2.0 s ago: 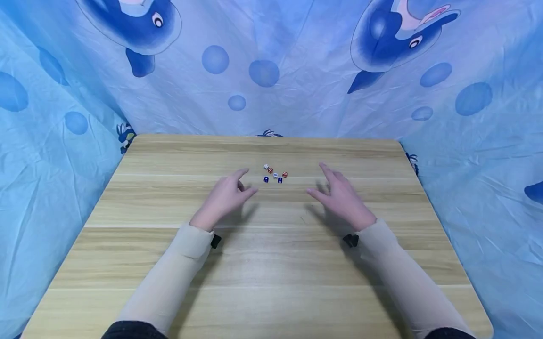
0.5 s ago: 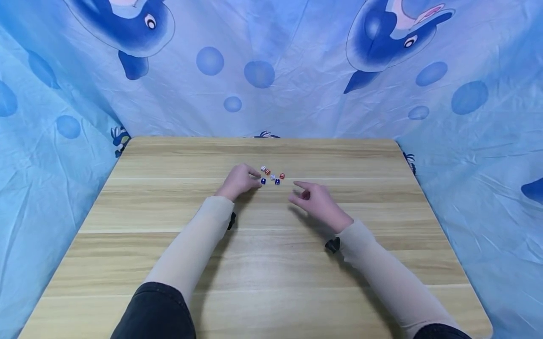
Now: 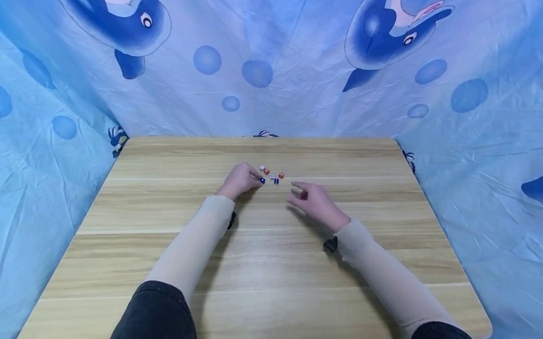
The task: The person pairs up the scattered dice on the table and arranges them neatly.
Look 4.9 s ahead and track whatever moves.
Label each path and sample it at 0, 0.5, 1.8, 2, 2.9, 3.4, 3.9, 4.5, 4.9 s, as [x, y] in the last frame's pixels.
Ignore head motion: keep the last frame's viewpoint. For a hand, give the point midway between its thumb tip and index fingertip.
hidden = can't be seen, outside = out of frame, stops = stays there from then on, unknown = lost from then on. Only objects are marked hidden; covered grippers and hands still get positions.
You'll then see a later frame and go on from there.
blue die: [263, 181] [263, 182] [273, 197] stops
left hand: [257, 182] [259, 184] [269, 200] stops
right hand: [285, 191] [280, 191] [268, 200] stops

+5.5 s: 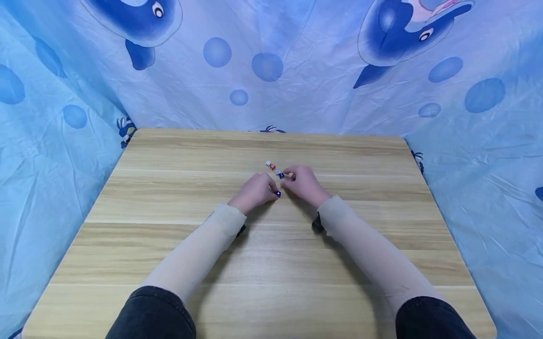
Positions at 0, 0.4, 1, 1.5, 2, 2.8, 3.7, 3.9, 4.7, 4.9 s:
blue die: [282, 176] [281, 176] [281, 176] [283, 181] [284, 188] [283, 193] stops
right hand: [277, 178] [275, 176] [275, 178] [277, 183] [278, 192] [277, 196] stops

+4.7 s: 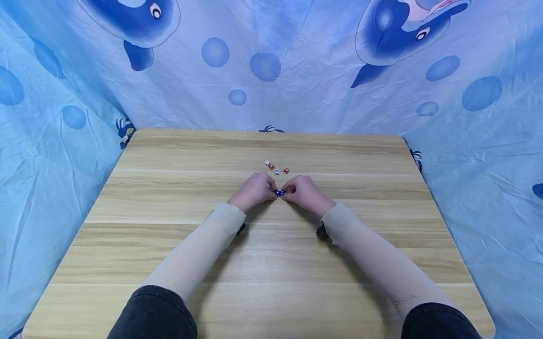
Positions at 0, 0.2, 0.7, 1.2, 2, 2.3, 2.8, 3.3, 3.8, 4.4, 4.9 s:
white die: [277, 172] [277, 172] [277, 172] [277, 172] [277, 172] [277, 173] [277, 182] stops
left hand: [272, 197] [272, 196] [267, 188] [269, 174] [272, 174] [272, 176] [272, 185] stops

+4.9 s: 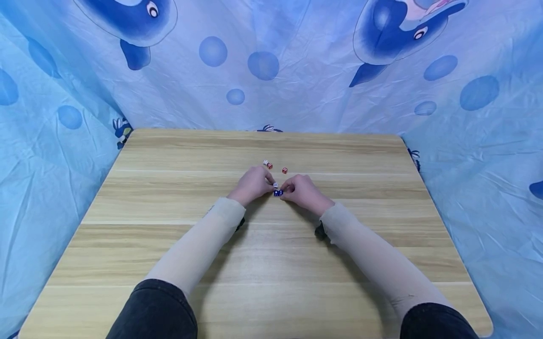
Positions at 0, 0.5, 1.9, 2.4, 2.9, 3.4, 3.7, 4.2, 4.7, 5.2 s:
white die: [266, 163] [266, 163] [266, 163] [266, 163] [265, 163] [265, 162] [265, 162] [266, 161] [271, 163] [276, 174]
right hand: [275, 196] [276, 195] [265, 164] [262, 164] [263, 165] [262, 166] [261, 167] [261, 165] [267, 168] [272, 177]

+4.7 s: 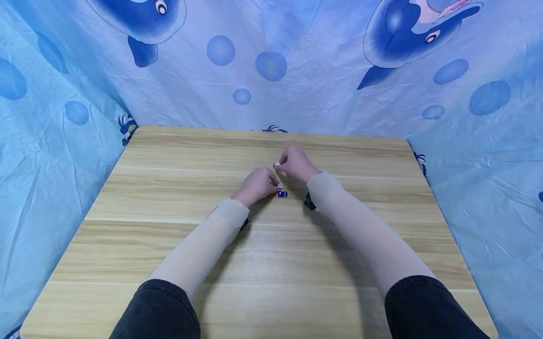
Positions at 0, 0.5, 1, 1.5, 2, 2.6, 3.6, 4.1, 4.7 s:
white die: [277, 164] [282, 175] [285, 182] stops
left hand: [274, 189] [275, 189] [275, 189] [275, 189] [276, 189] [276, 189] [267, 177] [272, 167] [273, 169]
right hand: [272, 169] [277, 178] [280, 186] stops

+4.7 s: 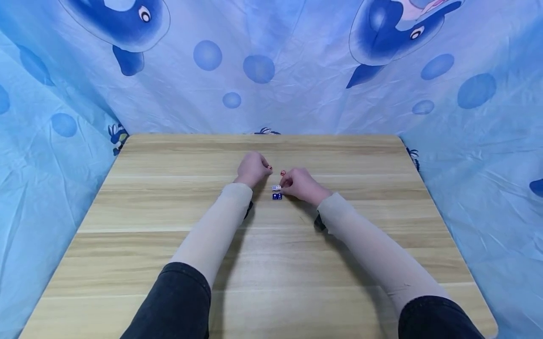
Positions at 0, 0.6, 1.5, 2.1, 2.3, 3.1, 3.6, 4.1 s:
red die: [270, 169] [271, 169] [274, 178] stops
left hand: [266, 171] [266, 173] [268, 182] stops
right hand: [275, 191] [275, 191] [275, 191] [274, 191] [274, 191] [279, 190] [281, 176] [278, 176]

